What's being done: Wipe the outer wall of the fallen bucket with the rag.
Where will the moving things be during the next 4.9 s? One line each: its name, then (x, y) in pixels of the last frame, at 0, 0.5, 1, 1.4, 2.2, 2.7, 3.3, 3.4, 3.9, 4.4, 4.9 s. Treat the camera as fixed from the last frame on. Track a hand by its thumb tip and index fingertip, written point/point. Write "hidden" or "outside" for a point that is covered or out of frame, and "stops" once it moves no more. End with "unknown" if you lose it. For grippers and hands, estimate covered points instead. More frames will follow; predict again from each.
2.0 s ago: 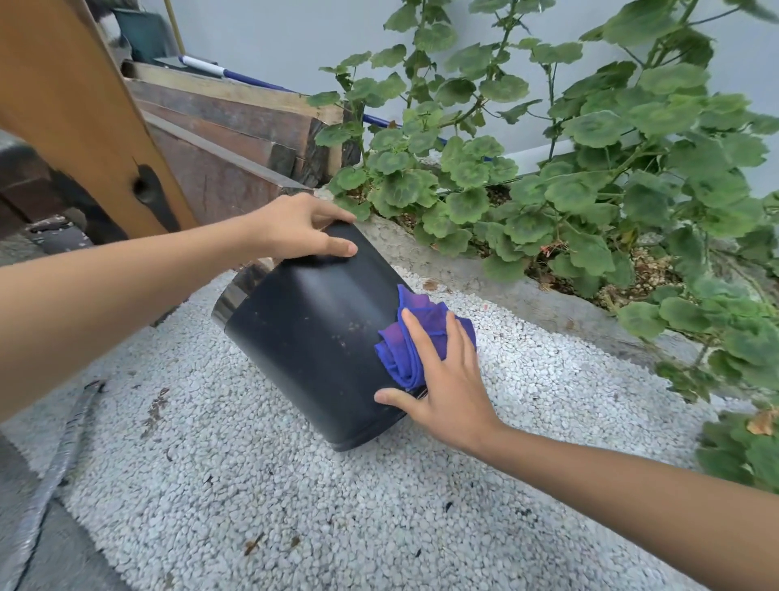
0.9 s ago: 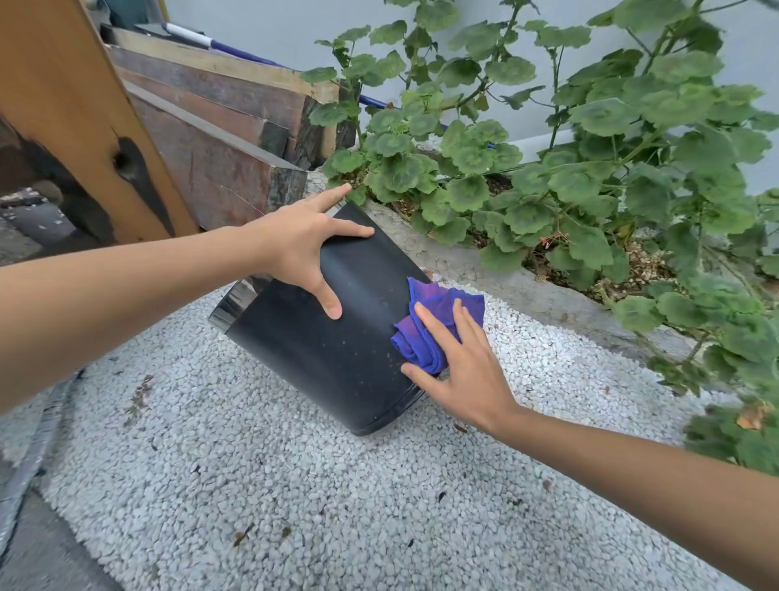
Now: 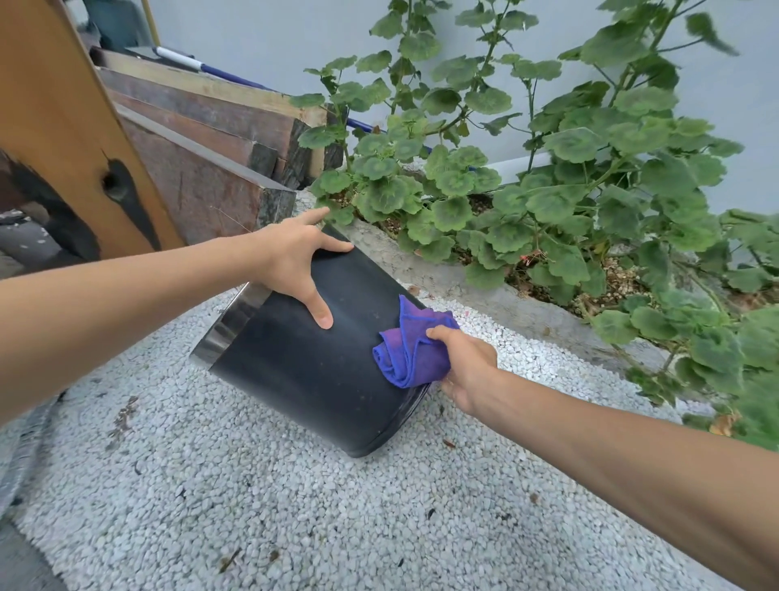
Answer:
black bucket with silver rim: (316, 344) (331, 380) (339, 378) (330, 378) (331, 371) (339, 368) (326, 359) (335, 364) (336, 369) (335, 334) (334, 332)
purple rag: (413, 344) (408, 324) (419, 330) (406, 335) (428, 382) (429, 405) (438, 352) (433, 343) (428, 348) (404, 279) (402, 282)
left hand: (333, 328)/(353, 242) (345, 322)/(334, 279) (349, 282)/(353, 286) (338, 313)/(352, 293) (357, 299)/(366, 292) (363, 291)/(368, 294) (352, 215)/(362, 222) (342, 229)/(352, 242) (352, 294)/(372, 293) (331, 234)/(338, 252) (345, 256)/(339, 255)
right hand: (423, 334)/(435, 336) (427, 307)/(421, 301) (439, 312)/(424, 298) (397, 329)/(411, 298) (393, 432)/(445, 343) (393, 461)/(447, 368) (414, 371)/(414, 350) (397, 347)/(408, 348) (400, 367)/(423, 314) (377, 276)/(389, 303) (400, 284)/(401, 304)

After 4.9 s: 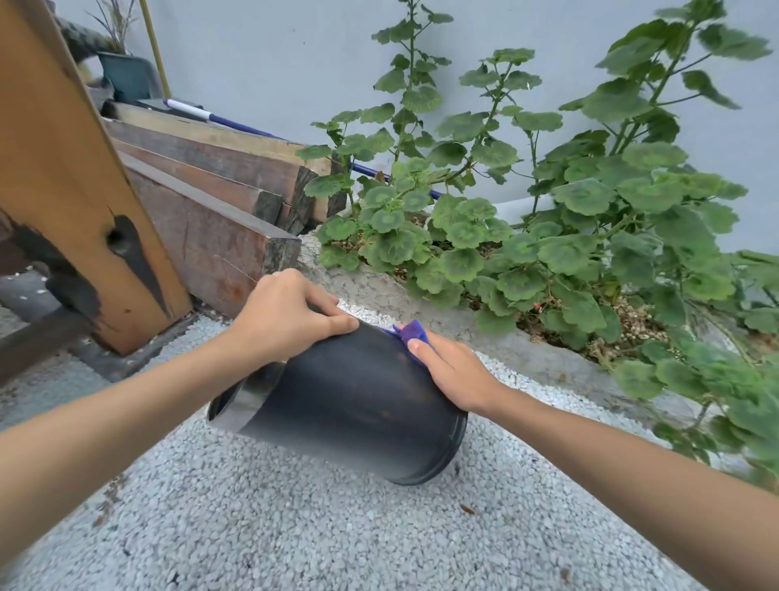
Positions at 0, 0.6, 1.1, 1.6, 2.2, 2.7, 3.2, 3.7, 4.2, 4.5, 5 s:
black bucket with silver rim: (343, 395) (339, 384) (344, 374) (327, 372) (341, 396) (351, 383) (339, 378) (335, 371) (305, 420) (309, 423) (303, 419)
purple rag: (413, 336) (433, 381) (441, 399) (428, 359) (439, 348) (445, 344) (442, 371) (434, 364) (406, 365) (399, 360) (418, 393)
left hand: (356, 317)/(349, 314) (368, 300)/(357, 302) (371, 294)/(361, 291) (319, 270)/(341, 243) (360, 338)/(362, 307) (390, 322)/(371, 289) (392, 294)/(367, 273) (344, 317)/(362, 293) (319, 318)/(325, 293) (334, 329)/(331, 311) (349, 321)/(334, 302)
right hand: (411, 340)/(412, 358) (402, 463)/(433, 357) (410, 455)/(426, 379) (411, 405)/(418, 330) (395, 432)/(419, 321) (411, 393)/(427, 326) (400, 423)/(457, 335) (398, 425)/(448, 334) (382, 408)/(404, 335) (377, 357)/(412, 332) (408, 433)/(424, 376)

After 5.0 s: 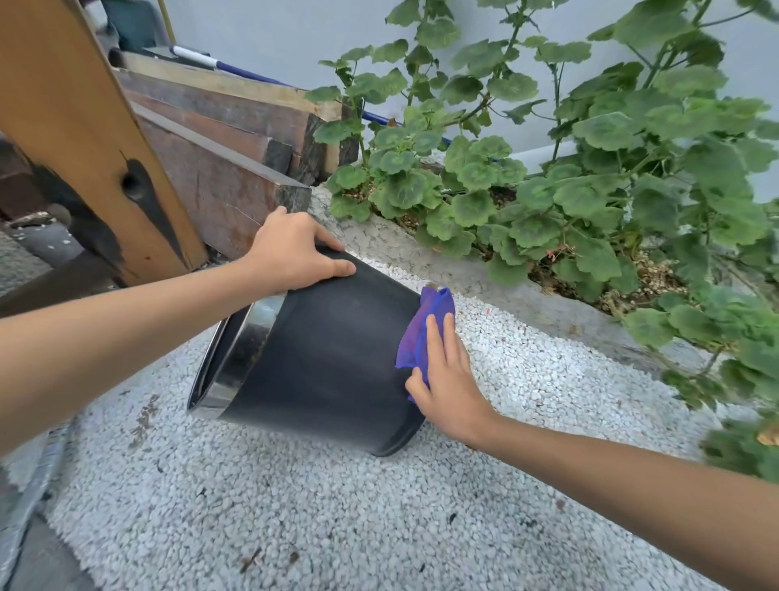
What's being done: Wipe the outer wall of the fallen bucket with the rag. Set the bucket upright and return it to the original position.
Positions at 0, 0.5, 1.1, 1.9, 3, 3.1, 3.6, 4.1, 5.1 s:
black bucket with silver rim: (314, 353) (317, 352) (318, 349) (328, 350) (380, 349) (386, 349) (386, 350) (311, 253) (302, 248)
purple rag: (425, 334) (423, 365) (423, 416) (414, 525) (453, 261) (472, 266) (475, 260) (414, 203) (388, 169)
left hand: (357, 260)/(343, 243) (355, 262)/(341, 243) (357, 263)/(342, 245) (357, 259)/(354, 253) (404, 282)/(401, 269) (352, 275)/(330, 267) (289, 330)/(286, 345) (215, 202)/(220, 208) (275, 166)/(251, 99)
right hand: (415, 371)/(432, 318) (415, 418)/(426, 356) (433, 474)/(407, 426) (433, 527)/(405, 511) (419, 245)/(434, 262) (444, 246)/(455, 267) (469, 245)/(481, 259) (396, 216)/(402, 239) (386, 220)/(370, 174)

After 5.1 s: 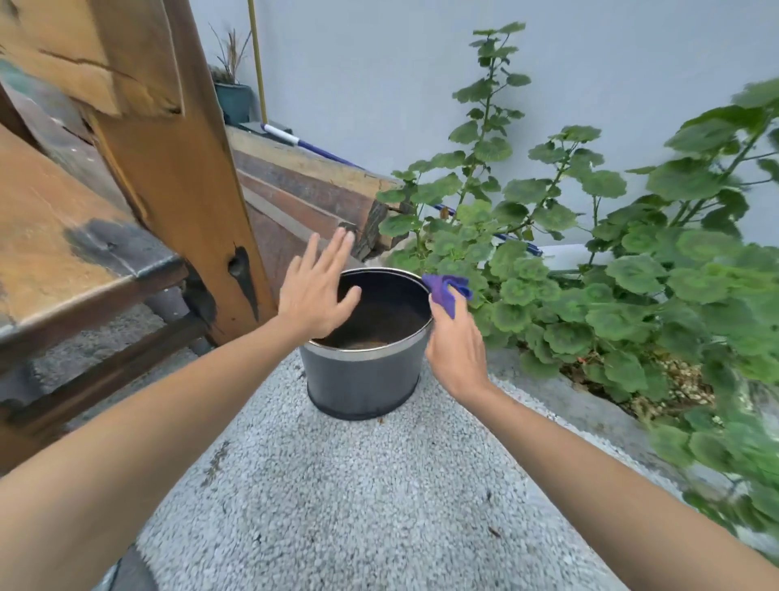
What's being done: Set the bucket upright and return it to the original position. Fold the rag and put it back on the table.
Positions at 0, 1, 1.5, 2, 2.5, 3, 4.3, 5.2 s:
purple rag: (446, 292) outside hidden hidden hidden hidden hidden hidden
left hand: (358, 286)/(347, 234) outside unknown
right hand: (440, 332)/(430, 294) outside unknown

